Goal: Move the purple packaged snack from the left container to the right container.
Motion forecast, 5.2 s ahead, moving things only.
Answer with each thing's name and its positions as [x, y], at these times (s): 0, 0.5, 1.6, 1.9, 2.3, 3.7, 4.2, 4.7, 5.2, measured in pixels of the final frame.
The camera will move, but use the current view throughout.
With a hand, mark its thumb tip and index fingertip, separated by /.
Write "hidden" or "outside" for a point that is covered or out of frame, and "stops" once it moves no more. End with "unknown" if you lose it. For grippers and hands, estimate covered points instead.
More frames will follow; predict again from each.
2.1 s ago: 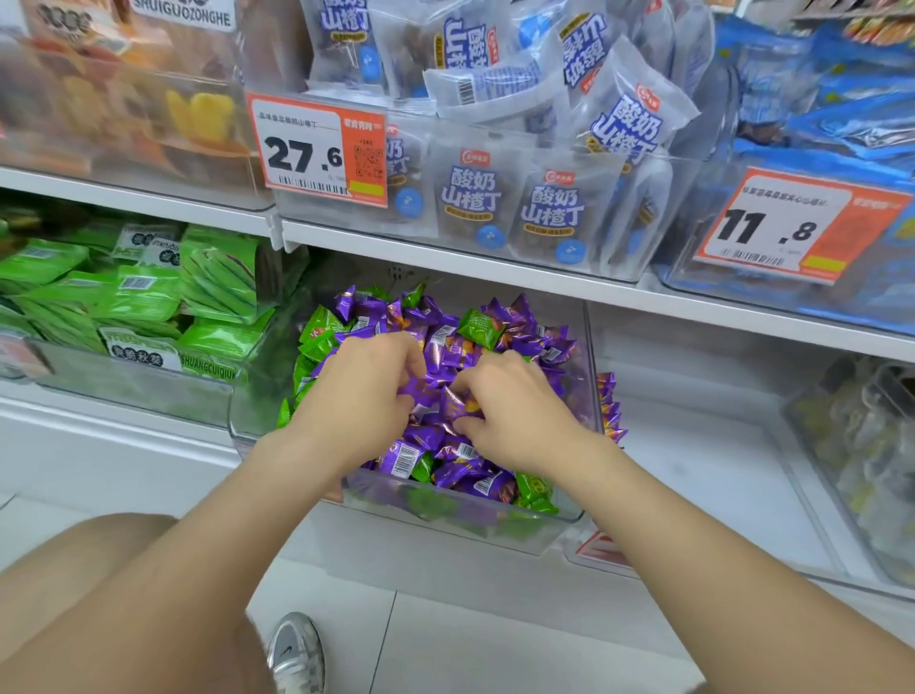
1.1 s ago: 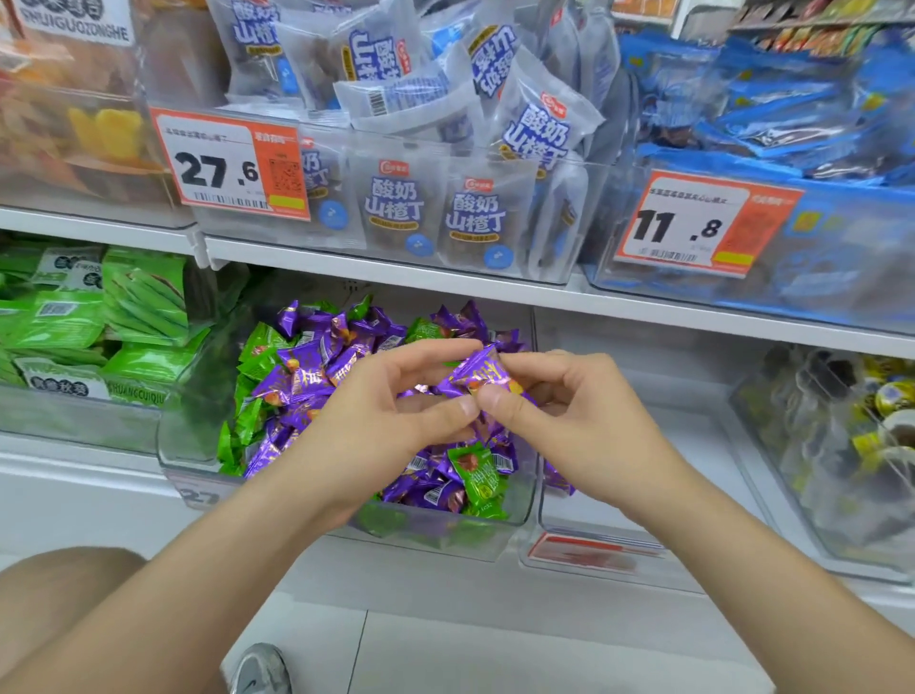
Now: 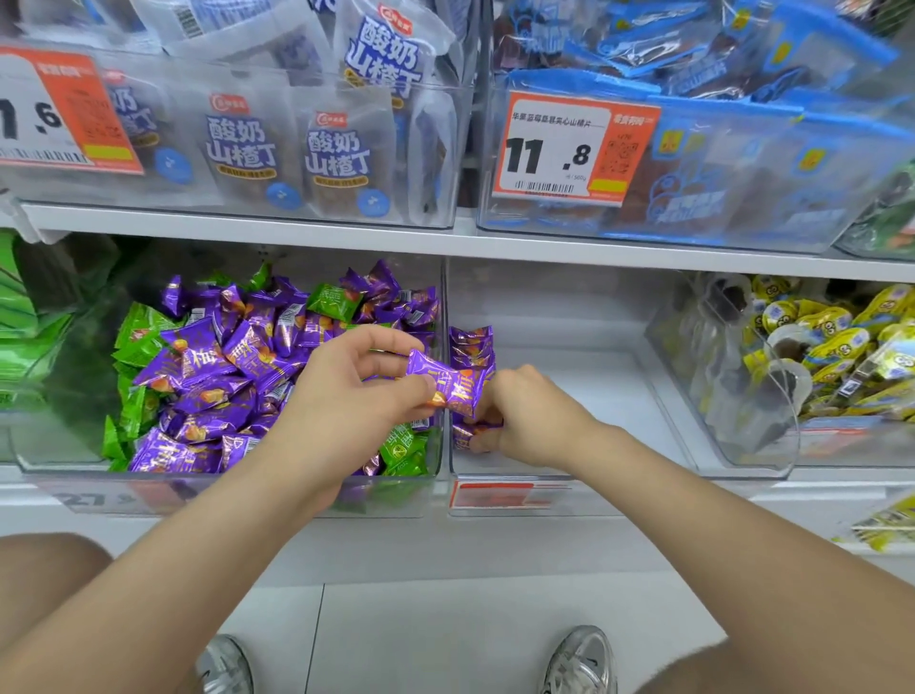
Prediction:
purple snack packet: [448, 385] [450, 394] [474, 453] [473, 453] [479, 458] [479, 458] [479, 458] hidden hidden
purple snack packet: hidden hidden hidden hidden hidden [422, 339] [518, 424] [475, 456] [482, 460]
purple snack packet: hidden hidden hidden hidden hidden [359, 370] [459, 366] [462, 379] [484, 397]
left hand: [427, 385]/[422, 353] [434, 390]/[428, 361] [430, 401]/[438, 386] [424, 401]/[441, 389] [295, 376]/[321, 378] [348, 378]/[359, 359] [442, 371]/[464, 360] [460, 374]/[468, 365] [482, 391]/[481, 385]
right hand: [477, 446]/[490, 434] [483, 432]/[502, 426] [487, 457]/[490, 454] [480, 460]/[490, 444] [475, 359]/[454, 366] [419, 359]/[416, 303] [517, 441]/[510, 417] [505, 463]/[499, 456] [501, 404]/[487, 388]

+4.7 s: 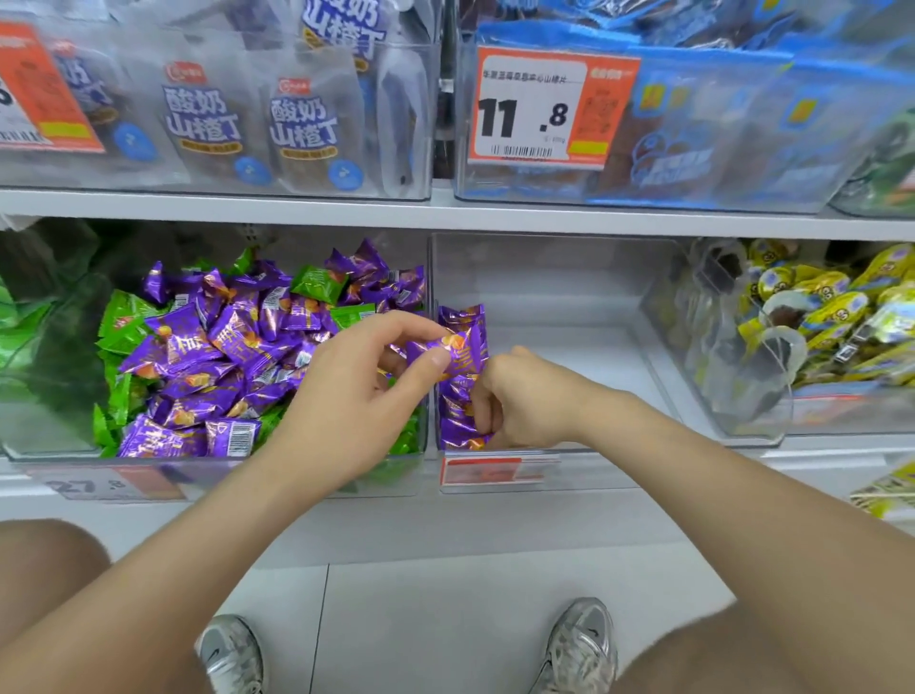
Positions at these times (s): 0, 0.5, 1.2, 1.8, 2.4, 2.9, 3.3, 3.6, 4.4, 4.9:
purple snack packet: [442, 353] [465, 371] [465, 444] [466, 434] hidden hidden hidden hidden hidden hidden
purple snack packet: hidden hidden hidden hidden hidden [340, 295] [371, 301] [488, 309] [498, 317] [497, 312]
purple snack packet: hidden hidden hidden hidden hidden hidden hidden [378, 303] [436, 280] [444, 286]
left hand: [442, 350]/[451, 340] [464, 366]/[463, 359] [450, 364]/[432, 330] [365, 336]/[383, 332] [348, 438]/[316, 414] [277, 331]/[281, 365] [321, 293]/[342, 298] [404, 329]/[394, 310] [438, 288]/[441, 274] [445, 297]/[441, 267]
right hand: [496, 440]/[490, 433] [485, 379]/[472, 364] [501, 450]/[480, 452] [464, 350]/[451, 364] [342, 377]/[355, 364] [337, 324]/[342, 285] [360, 326]/[361, 286] [468, 313]/[470, 313] [517, 325]/[508, 308] [516, 290]/[522, 298]

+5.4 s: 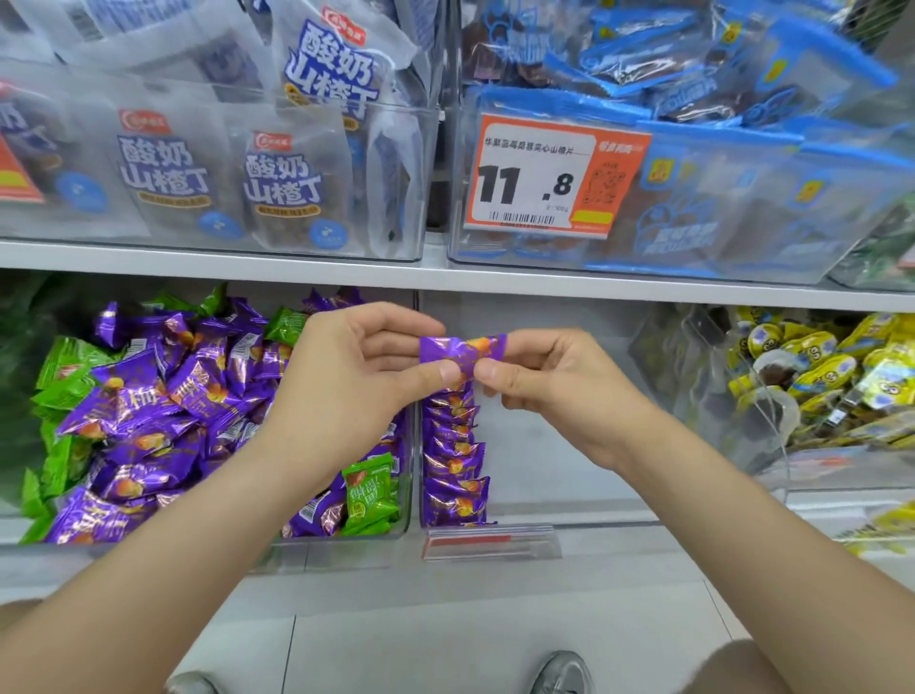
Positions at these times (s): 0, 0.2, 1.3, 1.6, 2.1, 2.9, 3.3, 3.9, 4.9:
purple snack packet: [462, 355] [477, 353] [491, 361] [492, 363] [481, 366] [453, 376] [453, 376] hidden hidden
purple snack packet: hidden hidden hidden hidden hidden hidden [308, 367] [392, 372] [470, 366]
purple snack packet: hidden hidden hidden hidden hidden [217, 397] [238, 380] [334, 406] [405, 375]
left hand: [454, 375]/[440, 336] [468, 372]/[459, 344] [436, 379]/[420, 323] [446, 378]/[422, 325] [273, 435]/[277, 413] [231, 399]/[220, 399] [274, 402]/[282, 367] [337, 362]/[357, 385] [430, 385]/[437, 366]
right hand: [479, 375]/[470, 363] [495, 371]/[489, 360] [498, 373]/[491, 354] [494, 374]/[502, 354] [375, 404]/[338, 408] [267, 446]/[262, 464] [298, 377]/[306, 314] [376, 386]/[379, 360] [472, 384]/[462, 348]

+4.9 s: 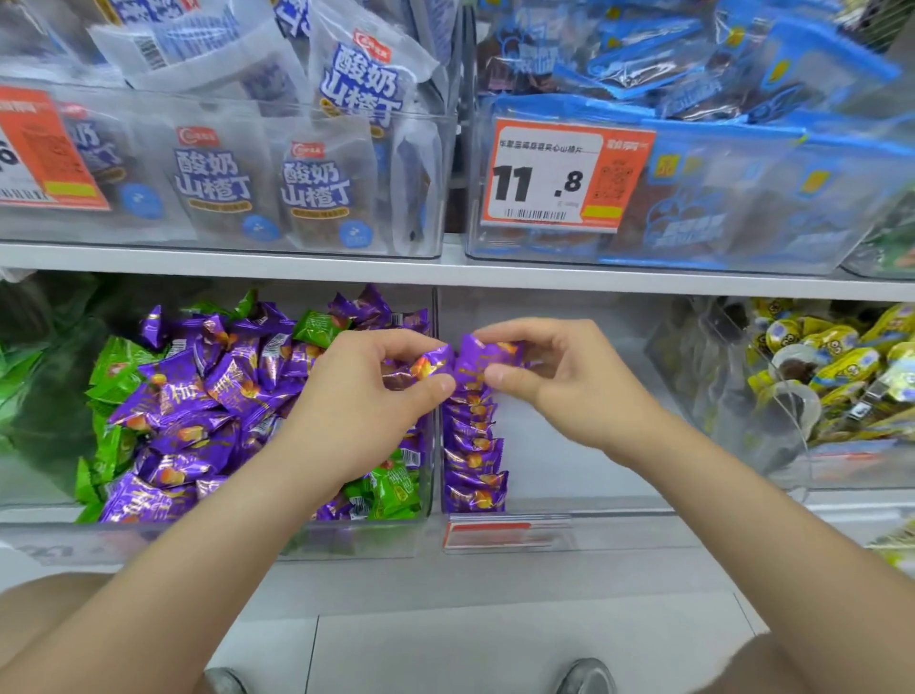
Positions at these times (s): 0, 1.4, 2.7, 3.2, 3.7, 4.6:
purple snack packet: [426, 366] [486, 360] hidden hidden hidden hidden
left hand: [450, 376]/[456, 357] [459, 374]/[464, 340] [334, 396]/[336, 390] [291, 394]/[274, 317] [264, 417]/[297, 366] [275, 426]/[256, 417]
right hand: [490, 377]/[479, 343] [496, 375]/[492, 352] [426, 370]/[395, 370] [347, 355]/[365, 303] [330, 375]/[345, 333] [300, 409]/[271, 358]

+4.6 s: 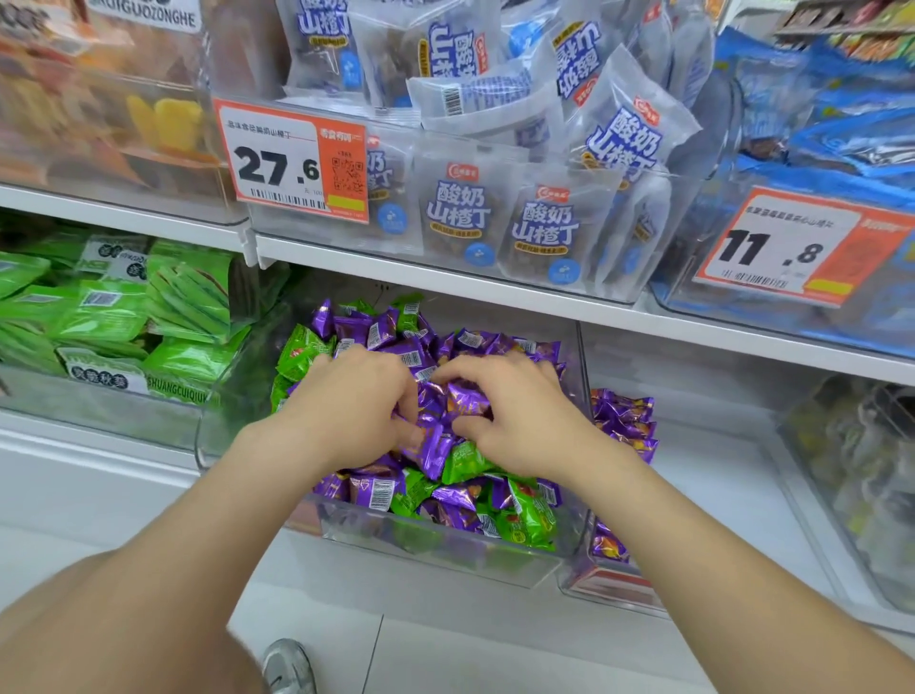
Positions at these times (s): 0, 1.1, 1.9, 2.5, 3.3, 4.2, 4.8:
purple snack packet: [466, 401] [635, 406] [662, 469] [648, 464] hidden hidden hidden
purple snack packet: hidden [573, 384] [637, 423] [647, 409] [650, 471] [702, 496] hidden
purple snack packet: hidden [523, 399] [594, 403] [601, 394] [628, 420] [683, 439] [662, 494]
left hand: [429, 431]/[412, 419] [556, 399]/[551, 390] [618, 405]/[628, 407] [628, 392]/[632, 391] [624, 422]/[643, 406] [679, 442]/[675, 420] [610, 439]/[618, 401]
right hand: [453, 420]/[434, 367] [632, 398]/[623, 379] [651, 469]/[657, 467] [665, 412]/[668, 414] [662, 484]/[655, 468] [679, 455]/[658, 415] [657, 501]/[655, 485]

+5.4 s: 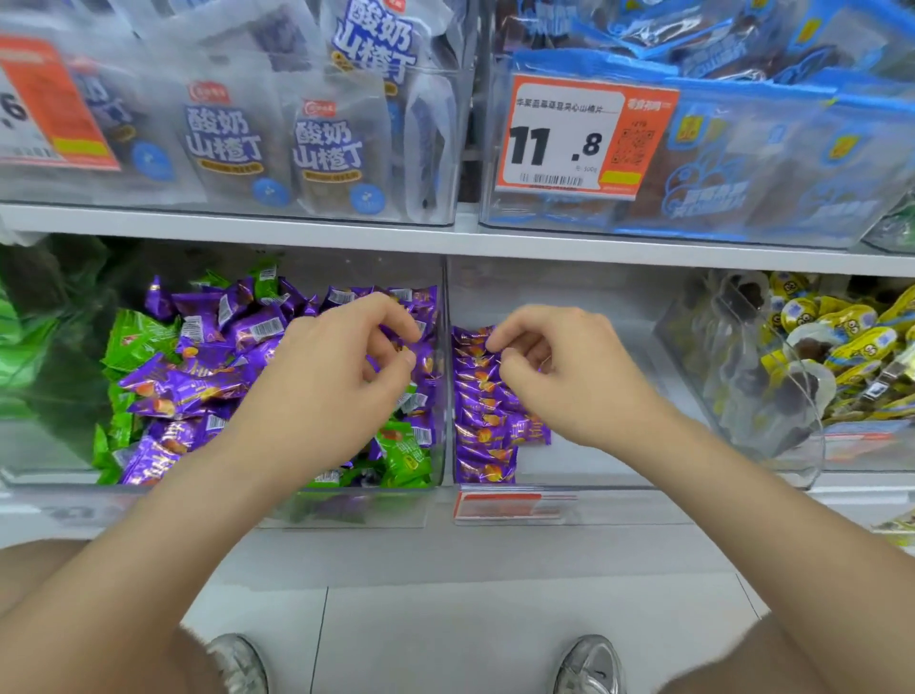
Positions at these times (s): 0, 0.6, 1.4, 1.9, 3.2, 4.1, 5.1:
purple snack packet: hidden hidden [300, 378] [358, 379] [538, 449] hidden hidden
purple snack packet: hidden hidden hidden [350, 320] [493, 372] [555, 456] [543, 441]
purple snack packet: hidden hidden [209, 332] [310, 327] [472, 390] [489, 375] [486, 378]
left hand: [409, 351]/[419, 342] [246, 451]/[257, 404] [208, 345]/[206, 313] [335, 327]/[342, 308] [514, 391]/[517, 357] [509, 389]/[512, 364] [509, 389]/[509, 363]
right hand: [516, 360]/[494, 356] [317, 405]/[319, 358] [305, 330]/[292, 326] [370, 325]/[368, 288] [547, 409]/[542, 410] [557, 470]/[550, 444] [535, 454]/[527, 402]

